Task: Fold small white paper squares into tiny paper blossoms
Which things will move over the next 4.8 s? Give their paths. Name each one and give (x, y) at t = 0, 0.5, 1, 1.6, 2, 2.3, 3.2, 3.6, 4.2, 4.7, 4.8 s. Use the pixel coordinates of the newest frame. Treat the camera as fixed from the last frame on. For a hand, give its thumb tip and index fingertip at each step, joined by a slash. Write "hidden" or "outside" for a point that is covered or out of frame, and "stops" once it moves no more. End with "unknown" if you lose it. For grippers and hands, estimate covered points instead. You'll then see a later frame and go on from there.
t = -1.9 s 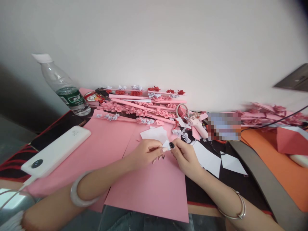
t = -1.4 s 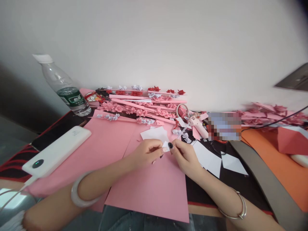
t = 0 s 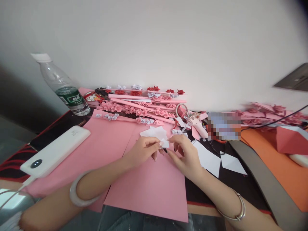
small folded white paper blossom: (165, 144) (166, 146) (166, 147) (167, 149) (165, 149) (165, 148) (167, 149) stops
left hand: (163, 143)/(161, 154) (164, 146)/(164, 155) (166, 149)/(169, 154) (167, 147)/(170, 150) (167, 146)/(167, 150) (167, 147)/(167, 151) (169, 149)/(168, 152) stops
right hand: (169, 148)/(168, 142) (168, 147)/(170, 144) (171, 144)/(173, 147) (171, 144)/(173, 148) (170, 144)/(172, 148) (170, 144)/(172, 147) (171, 143)/(175, 148) (171, 144)/(175, 149) (169, 144)/(174, 154) stops

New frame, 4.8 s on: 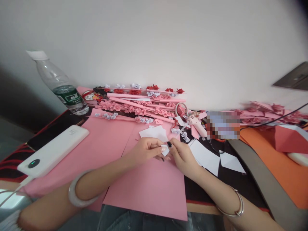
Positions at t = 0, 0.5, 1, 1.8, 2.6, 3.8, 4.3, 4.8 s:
small folded white paper blossom: (165, 150) (167, 150) (166, 148) (164, 142) (164, 142) (163, 140) (166, 144) (167, 147)
left hand: (167, 149)/(168, 152) (165, 150)/(167, 154) (166, 148)/(167, 153) (163, 144)/(167, 146) (164, 144)/(166, 148) (165, 143)/(166, 145) (166, 147)/(167, 148) (166, 150)/(167, 151)
right hand: (169, 144)/(173, 154) (170, 142)/(172, 151) (171, 143)/(170, 146) (170, 146)/(170, 142) (171, 147)/(171, 151) (173, 145)/(168, 147) (170, 145)/(171, 151) (170, 142)/(174, 152)

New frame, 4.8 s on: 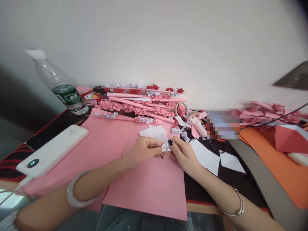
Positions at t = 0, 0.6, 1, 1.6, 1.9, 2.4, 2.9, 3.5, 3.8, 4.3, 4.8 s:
small folded white paper blossom: (167, 147) (166, 148) (165, 148) (165, 148) (166, 149) (167, 144) (162, 144) (161, 143) (160, 143) (162, 150) (160, 149)
right hand: (170, 142)/(174, 153) (168, 143)/(171, 152) (167, 144)/(170, 151) (166, 146)/(167, 151) (167, 146)/(168, 152) (173, 143)/(173, 149) (174, 144)/(171, 144) (172, 145)/(165, 143) (171, 146)/(163, 143) (169, 148)/(164, 151) (168, 148)/(163, 150)

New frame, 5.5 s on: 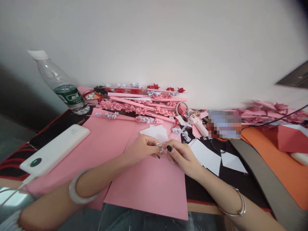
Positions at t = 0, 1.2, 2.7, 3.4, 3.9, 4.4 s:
small folded white paper blossom: (161, 148) (161, 146) (163, 149) (164, 144) (160, 136) (159, 136)
left hand: (164, 149)/(164, 152) (167, 150)/(164, 153) (159, 155)/(156, 157) (163, 144)/(167, 143) (158, 136)/(161, 140) (158, 136)/(162, 139)
right hand: (169, 148)/(165, 154) (175, 143)/(163, 148) (164, 154)/(169, 157) (170, 146)/(168, 154) (210, 119)/(224, 108) (211, 123)/(226, 118)

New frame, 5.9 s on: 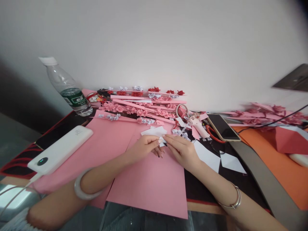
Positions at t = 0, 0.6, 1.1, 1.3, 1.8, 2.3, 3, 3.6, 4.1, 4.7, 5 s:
left hand: (163, 140)/(163, 150) (162, 138)/(162, 147) (160, 138)/(161, 146) (160, 139)/(160, 146) (163, 142)/(162, 147) (168, 150)/(166, 155) (165, 146)/(168, 151) (163, 143)/(166, 149) (163, 143)/(166, 148) (164, 145)/(168, 147) (164, 146)/(168, 149)
right hand: (170, 145)/(161, 138) (171, 146)/(161, 141) (171, 149)/(160, 142) (171, 151)/(159, 145) (175, 144)/(165, 139) (169, 146)/(172, 154) (176, 140)/(169, 135) (169, 146)/(161, 137) (168, 147)/(161, 138) (170, 150)/(161, 142) (176, 144)/(163, 144)

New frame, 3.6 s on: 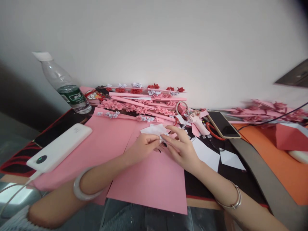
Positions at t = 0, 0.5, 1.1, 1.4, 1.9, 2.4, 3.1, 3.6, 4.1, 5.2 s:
small folded white paper blossom: (163, 139) (163, 139) (163, 142) (164, 143) (168, 148) (167, 149) (164, 148) (163, 141) (163, 142) (163, 147)
left hand: (163, 141)/(166, 146) (163, 140)/(166, 146) (164, 143)/(168, 144) (164, 144)/(168, 147) (164, 149)/(168, 156) (166, 151)/(168, 158) (167, 151)/(167, 153) (164, 144)/(164, 148) (166, 144)/(165, 149) (167, 150)/(166, 154)
right hand: (169, 144)/(161, 135) (168, 145)/(161, 135) (170, 147)/(161, 139) (176, 141)/(163, 141) (173, 142)/(171, 142) (168, 145)/(172, 152) (167, 144)/(172, 150) (172, 139)/(166, 139) (172, 141)/(166, 141) (170, 147)/(164, 150)

